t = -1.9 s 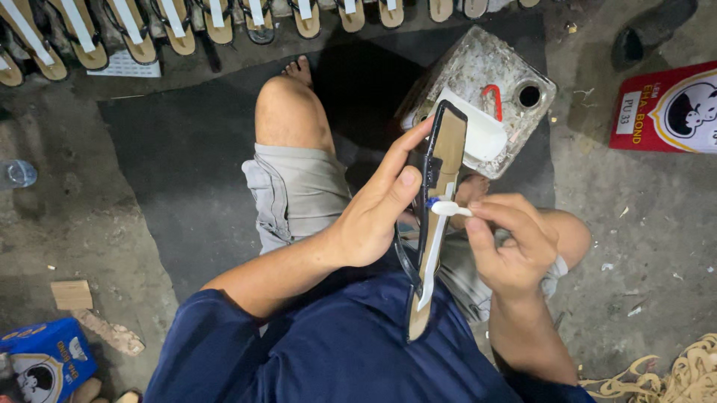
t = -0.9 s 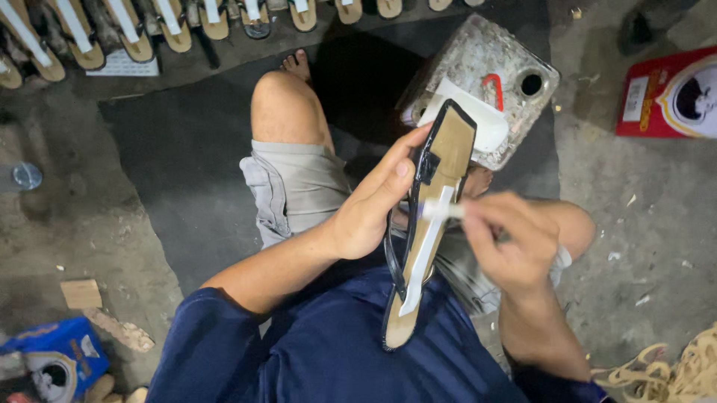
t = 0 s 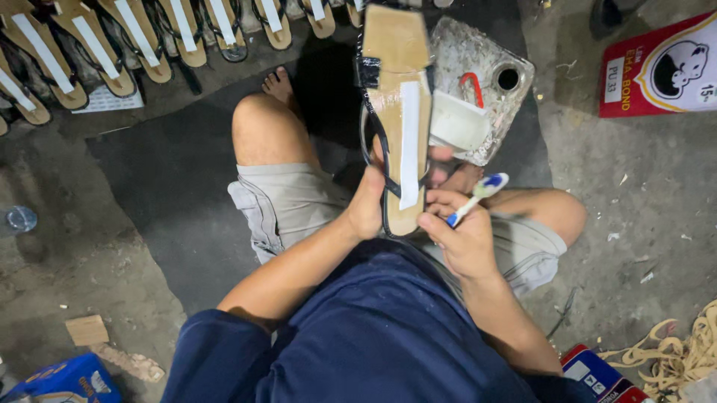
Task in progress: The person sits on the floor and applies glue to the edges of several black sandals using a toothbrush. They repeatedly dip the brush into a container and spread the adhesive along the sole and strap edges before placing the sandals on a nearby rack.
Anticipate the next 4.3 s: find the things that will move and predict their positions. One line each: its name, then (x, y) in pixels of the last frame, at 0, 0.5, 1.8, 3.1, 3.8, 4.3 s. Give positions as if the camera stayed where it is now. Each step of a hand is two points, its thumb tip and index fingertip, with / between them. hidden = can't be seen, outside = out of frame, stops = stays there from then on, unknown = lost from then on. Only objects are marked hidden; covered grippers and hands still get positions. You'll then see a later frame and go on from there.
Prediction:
white and blue toothbrush: (470, 204) (475, 120) (454, 183) (436, 220) (446, 215) (451, 205)
black sandal with tan underside: (398, 121) (368, 147) (425, 152) (393, 131) (411, 132) (426, 138)
left hand: (363, 178)/(403, 141) (344, 153)/(379, 158) (384, 186)/(423, 168) (370, 182)/(396, 128) (383, 189)/(401, 129) (383, 188)/(418, 139)
right hand: (425, 219)/(427, 197) (465, 120)/(462, 116) (459, 186)/(460, 179) (439, 219)/(444, 214) (455, 215)/(456, 208) (456, 209)/(462, 202)

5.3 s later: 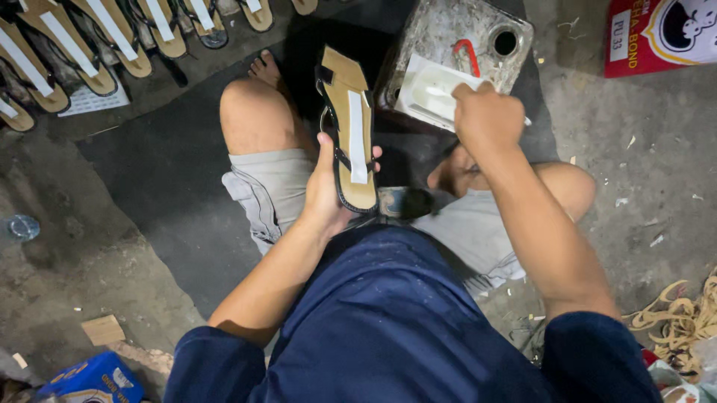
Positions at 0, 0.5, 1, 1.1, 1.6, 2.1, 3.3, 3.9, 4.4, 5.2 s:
white and blue toothbrush: (476, 103) (475, 161) (422, 201) (418, 208) (421, 211) (434, 224) (518, 160) (525, 128) (433, 206) (442, 217)
black sandal with tan underside: (350, 129) (366, 115) (388, 116) (385, 114) (395, 114) (402, 120) (415, 158) (384, 148) (410, 142) (416, 169)
left hand: (321, 134)/(369, 135) (332, 129)/(385, 134) (353, 151)/(387, 112) (346, 145)/(382, 108) (353, 140)/(394, 111) (360, 128)/(415, 135) (423, 195)/(395, 150) (394, 183)/(358, 157) (405, 187)/(390, 186) (414, 204)/(392, 158)
right hand: (461, 101)/(462, 99) (484, 165)/(482, 156) (427, 200)/(427, 193) (424, 209)/(423, 201) (426, 210)/(427, 206) (435, 224)/(433, 212) (461, 163)/(484, 147) (493, 129)/(489, 120) (441, 215)/(439, 200) (439, 219)/(442, 208)

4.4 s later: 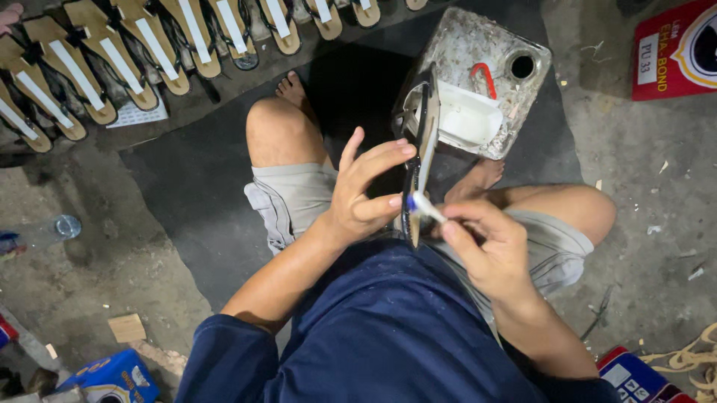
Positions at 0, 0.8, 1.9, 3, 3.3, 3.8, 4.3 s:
white and blue toothbrush: (441, 218) (449, 229) (489, 163) (468, 185) (477, 208) (498, 119) (490, 178)
black sandal with tan underside: (421, 154) (426, 180) (414, 210) (412, 212) (406, 202) (373, 189) (392, 197)
left hand: (414, 198)/(400, 195) (423, 214)/(402, 169) (396, 199)/(427, 145) (396, 192)/(427, 138) (379, 173)/(407, 130) (352, 149)/(385, 154) (374, 148)/(413, 165)
right hand: (449, 228)/(447, 213) (447, 231)/(449, 220) (486, 167)/(493, 155) (474, 183)/(481, 178) (489, 196)/(493, 187) (483, 122)/(482, 116) (489, 185)/(487, 172)

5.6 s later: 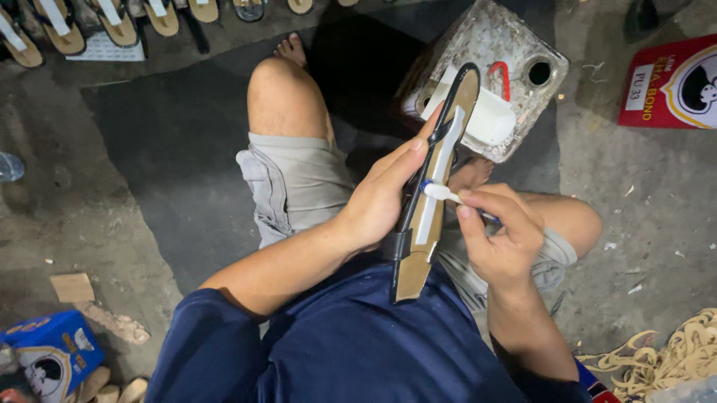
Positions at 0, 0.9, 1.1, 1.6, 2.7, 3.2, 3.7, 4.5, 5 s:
white and blue toothbrush: (462, 200) (455, 226) (451, 240) (525, 161) (632, 51) outside (537, 75) (516, 102) (579, 152)
black sandal with tan underside: (435, 185) (437, 178) (432, 174) (430, 118) (406, 189) (161, 93) outside outside outside
left hand: (422, 145)/(443, 110) (426, 138)/(449, 102) (422, 134)/(443, 96) (376, 125)/(397, 75) (350, 150)/(351, 101) (224, 134)/(104, 89) outside outside (442, 163)/(406, 56)
right hand: (463, 202)/(468, 195) (460, 226)/(467, 222) (456, 237)/(463, 234) (511, 185)/(487, 158) (518, 83)/(571, 100) (366, 37)/(408, 22) (494, 86)/(514, 87) (477, 112)/(491, 115) (581, 176)/(533, 127)

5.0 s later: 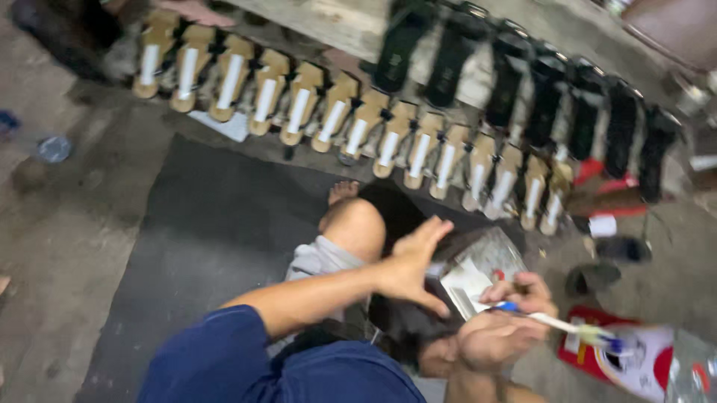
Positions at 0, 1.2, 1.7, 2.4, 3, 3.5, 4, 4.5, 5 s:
white and blue toothbrush: (547, 320) outside (526, 349) (511, 335) (495, 352) (487, 284) (496, 291) (493, 319) (487, 280)
black sandal with tan underside: (402, 47) (402, 47) (402, 47) (402, 47) (402, 47) (490, 161) (501, 240) (506, 250) (469, 274)
left hand: (444, 301)/(443, 222) (315, 142)/(343, 127) (456, 356)/(480, 318) (453, 380)/(473, 308) (325, 50)/(329, 60) (418, 229)/(424, 221) (433, 311)/(443, 313) (438, 251)/(449, 215) (415, 266)/(418, 246)
right hand: (547, 334)/(519, 296) outside (466, 349)/(495, 326) (489, 312)/(501, 320) (469, 328)/(482, 338) (459, 284)/(467, 278) (453, 315)/(473, 294) (441, 328)/(485, 321) (481, 279)/(480, 274)

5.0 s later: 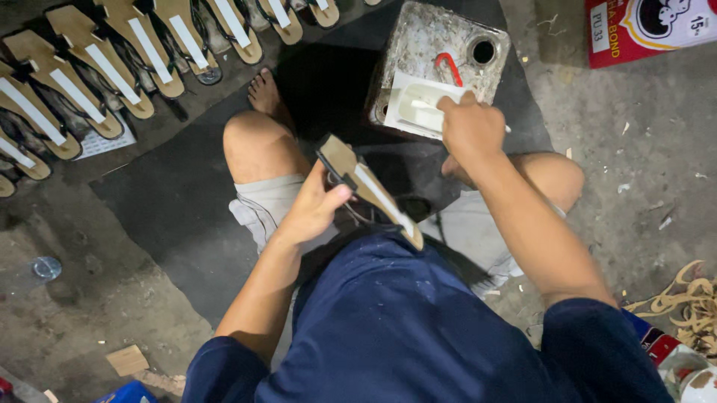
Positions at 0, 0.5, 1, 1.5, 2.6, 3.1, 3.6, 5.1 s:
white and blue toothbrush: (457, 113) (468, 160) (427, 190) (423, 216) (430, 227) (428, 224) (433, 217) (421, 205)
black sandal with tan underside: (367, 193) (358, 163) (364, 178) (355, 185) (361, 226) (346, 233) (355, 244) (321, 276)
left hand: (348, 189)/(349, 154) (381, 205)/(341, 162) (399, 229)/(376, 197) (394, 228)/(362, 209) (399, 260)/(365, 199) (398, 269)/(363, 183) (399, 280)/(379, 171) (326, 211)/(348, 141)
right hand: (449, 117)/(446, 111) (473, 171)/(472, 153) (426, 195)/(429, 183) (420, 218)/(425, 206) (434, 226)/(436, 215) (426, 227)/(435, 215) (435, 219)/(439, 208) (426, 200)/(427, 193)

